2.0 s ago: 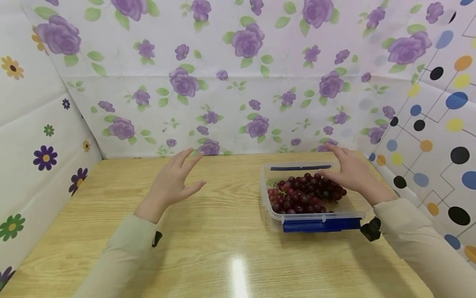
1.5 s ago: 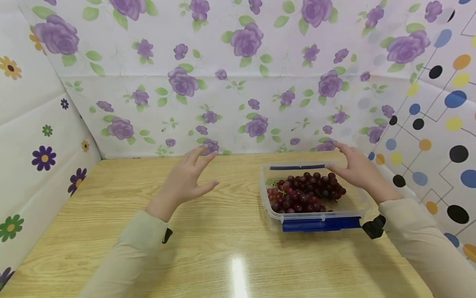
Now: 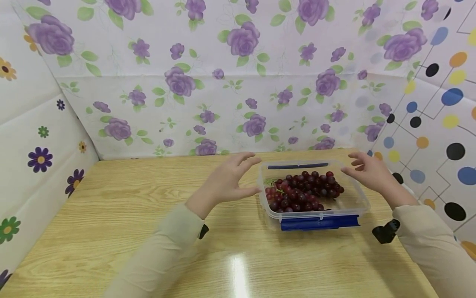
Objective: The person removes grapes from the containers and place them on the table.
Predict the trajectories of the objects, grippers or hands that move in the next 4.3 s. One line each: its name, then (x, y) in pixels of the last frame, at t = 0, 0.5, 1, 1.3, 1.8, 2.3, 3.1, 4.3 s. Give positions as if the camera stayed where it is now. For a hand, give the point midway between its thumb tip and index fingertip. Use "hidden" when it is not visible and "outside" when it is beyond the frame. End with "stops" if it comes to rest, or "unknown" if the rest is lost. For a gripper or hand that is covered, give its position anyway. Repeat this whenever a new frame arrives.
left hand: (258, 173) (269, 181) (280, 187) (285, 187) (290, 190) (298, 192) (300, 197) (299, 201)
right hand: (339, 161) (340, 165) (343, 169) (344, 171) (343, 174) stops

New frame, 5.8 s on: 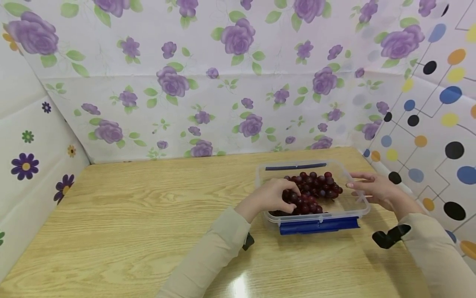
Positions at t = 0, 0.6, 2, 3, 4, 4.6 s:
dark red grape bunch: (297, 204) (299, 204) (302, 203) (303, 203) (302, 200) (300, 193)
left hand: (293, 200) (293, 198) (295, 193) (298, 191) (300, 186) (298, 178)

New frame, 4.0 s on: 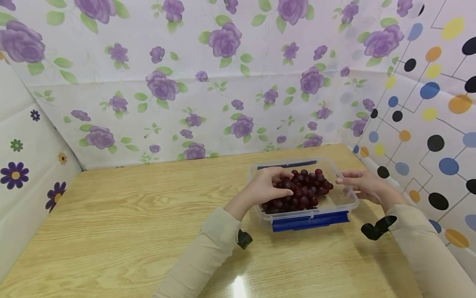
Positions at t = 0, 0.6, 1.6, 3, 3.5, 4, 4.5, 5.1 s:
dark red grape bunch: (292, 197) (290, 191) (280, 177) (235, 168) (221, 165) (212, 166) (210, 170) (213, 178)
left hand: (289, 183) (287, 175) (278, 160) (234, 151) (218, 149) (209, 151) (208, 156) (212, 165)

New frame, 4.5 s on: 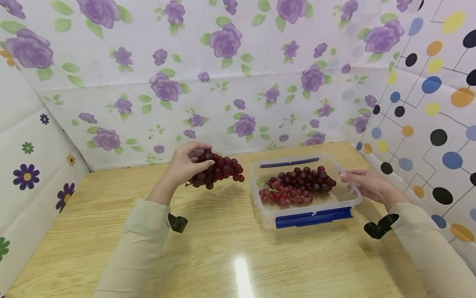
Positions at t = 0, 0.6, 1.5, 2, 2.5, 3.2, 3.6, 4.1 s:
dark red grape bunch: (213, 169) (216, 176) (212, 182) (208, 183) (208, 185) (209, 188) stops
left hand: (211, 155) (215, 163) (209, 169) (204, 171) (203, 174) (203, 177) (204, 178) (205, 184)

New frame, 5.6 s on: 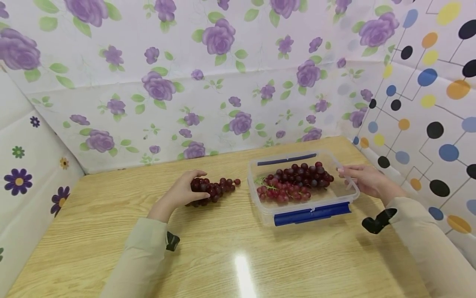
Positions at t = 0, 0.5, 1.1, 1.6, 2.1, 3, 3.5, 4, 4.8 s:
left hand: (206, 183) (208, 181) (219, 176) (229, 176) (241, 174) (263, 177) (270, 179) (276, 182) (276, 187)

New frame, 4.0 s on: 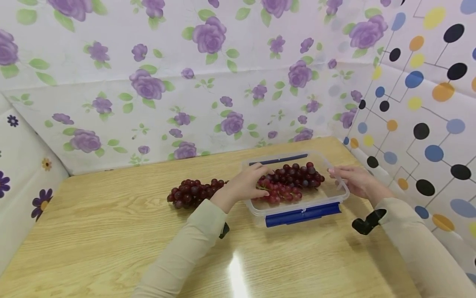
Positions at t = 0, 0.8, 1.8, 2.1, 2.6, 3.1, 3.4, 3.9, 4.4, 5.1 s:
light red grape bunch with green stem: (278, 193) (278, 193) (279, 193) (279, 194) (279, 195) (279, 194) (280, 193) (281, 190) (281, 187) (280, 183)
left hand: (268, 182) (268, 188) (262, 192) (260, 195) (260, 194) (260, 195) (265, 191) (272, 188) (273, 182) (273, 178)

